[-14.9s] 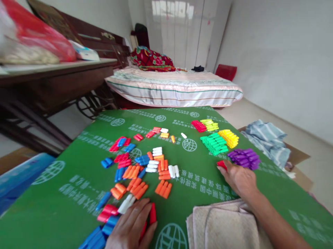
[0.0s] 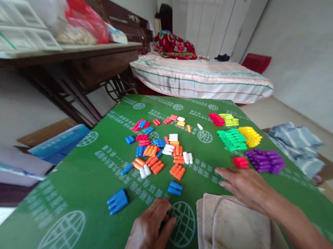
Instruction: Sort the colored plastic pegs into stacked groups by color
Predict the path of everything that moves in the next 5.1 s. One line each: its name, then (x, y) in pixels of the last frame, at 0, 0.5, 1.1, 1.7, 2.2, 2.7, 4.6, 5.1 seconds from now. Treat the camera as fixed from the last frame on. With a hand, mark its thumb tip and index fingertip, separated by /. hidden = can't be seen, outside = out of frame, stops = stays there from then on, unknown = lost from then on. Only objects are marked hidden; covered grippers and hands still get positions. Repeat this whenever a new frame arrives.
red peg block: (144, 141) (144, 141) (142, 141) (143, 138) (145, 136) (155, 174) (157, 184) (157, 184)
left hand: (174, 218)/(175, 211) (158, 216)/(161, 214) (141, 144)/(138, 140) (148, 136)/(142, 137) (148, 138)/(146, 136) (155, 183)/(158, 170) (150, 142)/(146, 137) (149, 143)/(146, 139)
right hand: (224, 183)/(216, 177) (191, 201)/(184, 199) (188, 196)/(185, 196) (186, 193)/(186, 194) (188, 194)/(186, 195) (189, 195)/(184, 192) unknown

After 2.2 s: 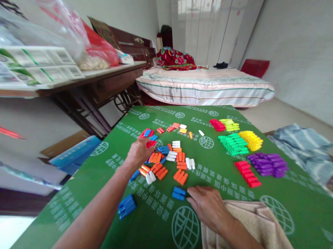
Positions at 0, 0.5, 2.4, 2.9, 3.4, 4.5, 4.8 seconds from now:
red peg block: (150, 144) (161, 179) (162, 188) (162, 188) (162, 188) (162, 188) hidden
red peg cluster: (144, 133) (144, 133) (141, 138) (143, 140) (145, 142) (203, 168) (208, 166)
left hand: (153, 146)/(151, 144) (160, 188)/(163, 176) (155, 149)/(152, 145) (154, 150)/(151, 147) (148, 145)/(144, 142) (203, 173)/(201, 174) (210, 171)/(207, 168)

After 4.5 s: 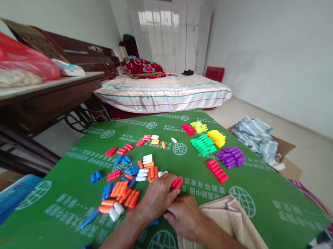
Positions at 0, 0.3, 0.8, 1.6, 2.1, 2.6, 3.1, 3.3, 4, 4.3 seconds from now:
red peg cluster: (177, 183) (183, 178) (190, 174) (195, 174) (204, 167) stops
left hand: (177, 189)/(176, 190) (185, 183)/(182, 180) (184, 179)/(194, 174) (195, 178)/(191, 174) (206, 174)/(198, 169) (208, 174)/(199, 168) (209, 174)/(200, 169) (209, 176)/(200, 170) (188, 165)/(182, 163) (124, 154)/(119, 151)
right hand: (166, 215)/(164, 214) (166, 217)/(165, 217) (165, 220)/(166, 218) (166, 220)/(165, 217) (167, 220)/(162, 215) (167, 220)/(163, 216) (168, 217)/(164, 216) (168, 218)/(164, 217) (173, 221)/(166, 222) (173, 222)/(167, 225)

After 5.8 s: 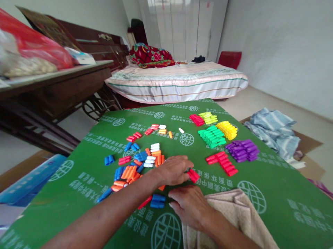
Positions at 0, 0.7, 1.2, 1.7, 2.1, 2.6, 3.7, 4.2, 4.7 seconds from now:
red peg cluster: (193, 175) (211, 174) (218, 168) (220, 165) (219, 165) (218, 165) (217, 170) stops
red peg pair: (124, 160) (124, 160) (124, 160) (124, 160) (124, 160) (124, 160) (124, 160) (126, 164) (131, 153)
left hand: (189, 176)/(190, 175) (210, 178)/(205, 176) (215, 173)/(212, 170) (217, 172)/(214, 169) (217, 172)/(214, 169) (215, 170)/(210, 167) (143, 199)/(142, 198) (129, 167)/(127, 162) (135, 159)/(136, 155)
right hand: (172, 204)/(173, 206) (171, 206)/(167, 200) (170, 204)/(164, 192) (171, 203)/(165, 194) (170, 204)/(164, 191) (172, 205)/(167, 198) (176, 206)/(172, 208) (177, 206)/(172, 209) (173, 203)/(172, 204)

